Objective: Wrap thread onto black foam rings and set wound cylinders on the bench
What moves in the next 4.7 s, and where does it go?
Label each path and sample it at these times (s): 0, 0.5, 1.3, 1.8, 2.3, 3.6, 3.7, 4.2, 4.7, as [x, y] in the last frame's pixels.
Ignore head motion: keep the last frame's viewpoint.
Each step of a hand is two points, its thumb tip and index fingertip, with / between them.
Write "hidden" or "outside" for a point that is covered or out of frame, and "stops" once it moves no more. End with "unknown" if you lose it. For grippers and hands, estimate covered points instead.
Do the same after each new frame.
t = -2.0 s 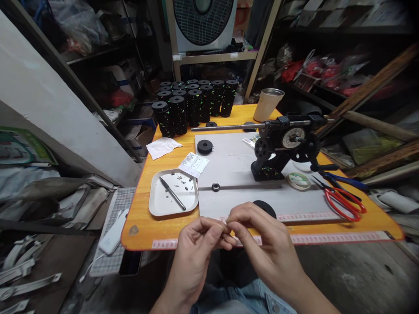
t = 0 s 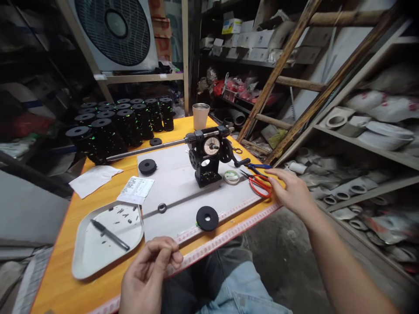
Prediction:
blue-handled pliers: [258, 168] [257, 163] [205, 240] [207, 231] [204, 251] [201, 247] [201, 246] [201, 243] [263, 163]
left hand: [174, 244]/[173, 250] [174, 240]/[176, 249] [179, 250]/[184, 259] [175, 246]/[179, 254] [171, 243]/[174, 251] [167, 252]/[175, 258] [169, 256]/[176, 265] [176, 250]/[176, 269] [170, 241]/[164, 239]
right hand: [268, 176]/[263, 173] [253, 159]/[253, 157] [193, 246]/[193, 244] [197, 238]/[195, 233] [206, 247]/[198, 238] [194, 255]/[194, 257] [194, 253]/[193, 253] [196, 250]/[193, 253] [257, 164]/[262, 166]

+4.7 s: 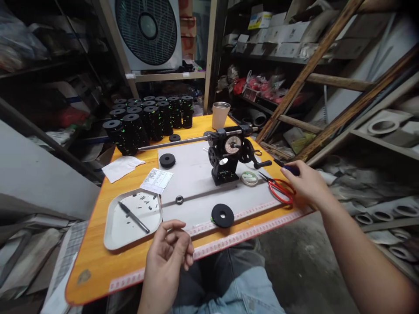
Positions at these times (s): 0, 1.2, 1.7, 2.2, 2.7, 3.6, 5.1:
blue-handled pliers: [288, 167] [283, 176] stops
left hand: [190, 230]/[184, 228] [178, 235]/[171, 242] [178, 237]/[171, 240] [175, 241]/[169, 242] [162, 246]/[162, 240] [150, 248]/[143, 246] [148, 247]/[147, 244]
right hand: [281, 168]/[286, 171] [188, 243]/[185, 257] [190, 244]/[188, 260] [191, 248]/[186, 262] [190, 251]/[188, 265] [195, 250]/[182, 227] [164, 264]/[149, 267]

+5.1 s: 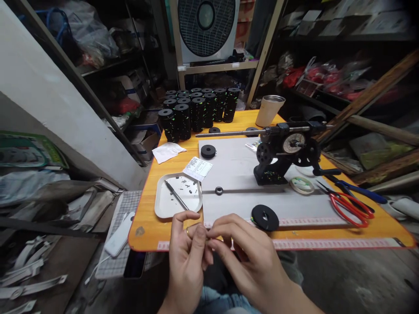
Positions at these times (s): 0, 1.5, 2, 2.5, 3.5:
left hand: [204, 222]/[198, 220] [213, 249]/[223, 254] [194, 239]/[198, 241] [160, 230]/[159, 230] [174, 224]/[175, 228]
right hand: [217, 241]/[206, 239] [224, 242]/[223, 253] [241, 238]/[242, 255] [203, 204]/[197, 205] [198, 188]/[189, 190]

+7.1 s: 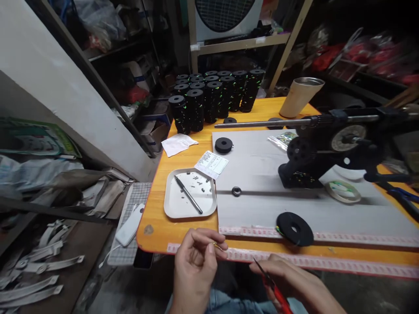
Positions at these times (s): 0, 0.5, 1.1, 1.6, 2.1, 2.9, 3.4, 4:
red-handled scissors: hidden hidden [231, 277] outside outside outside outside outside
left hand: [214, 239]/[213, 247] [200, 227]/[202, 231] [201, 225]/[201, 237] [202, 258]/[202, 269] outside outside outside outside

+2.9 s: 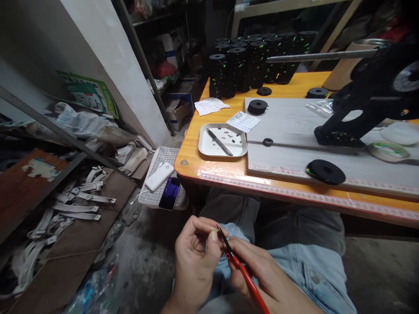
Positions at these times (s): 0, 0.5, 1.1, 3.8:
red-handled scissors: [242, 270] [241, 270] [240, 272] outside
black and silver pen: [219, 142] [219, 142] [219, 142] [214, 134]
left hand: [218, 228]/[218, 240] [218, 228]/[217, 238] [214, 228]/[214, 239] [223, 141]/[225, 142]
right hand: [223, 270]/[221, 272] [225, 264]/[214, 259] [215, 264]/[216, 265] [400, 170]/[396, 150]

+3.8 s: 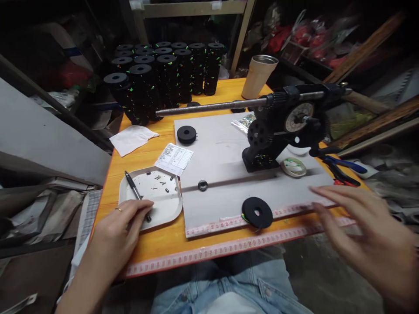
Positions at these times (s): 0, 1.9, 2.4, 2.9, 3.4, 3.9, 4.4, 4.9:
black foam ring with green marker: [257, 212] [257, 212] [256, 213] [255, 213] [258, 213] [260, 213] [259, 213] [283, 227]
left hand: [147, 212]/[152, 208] [126, 223]/[124, 218] [132, 223]/[125, 219] [150, 213]/[154, 210] [158, 209]/[162, 201] [264, 245]/[265, 231] [255, 232]/[259, 238] [282, 221]/[283, 211]

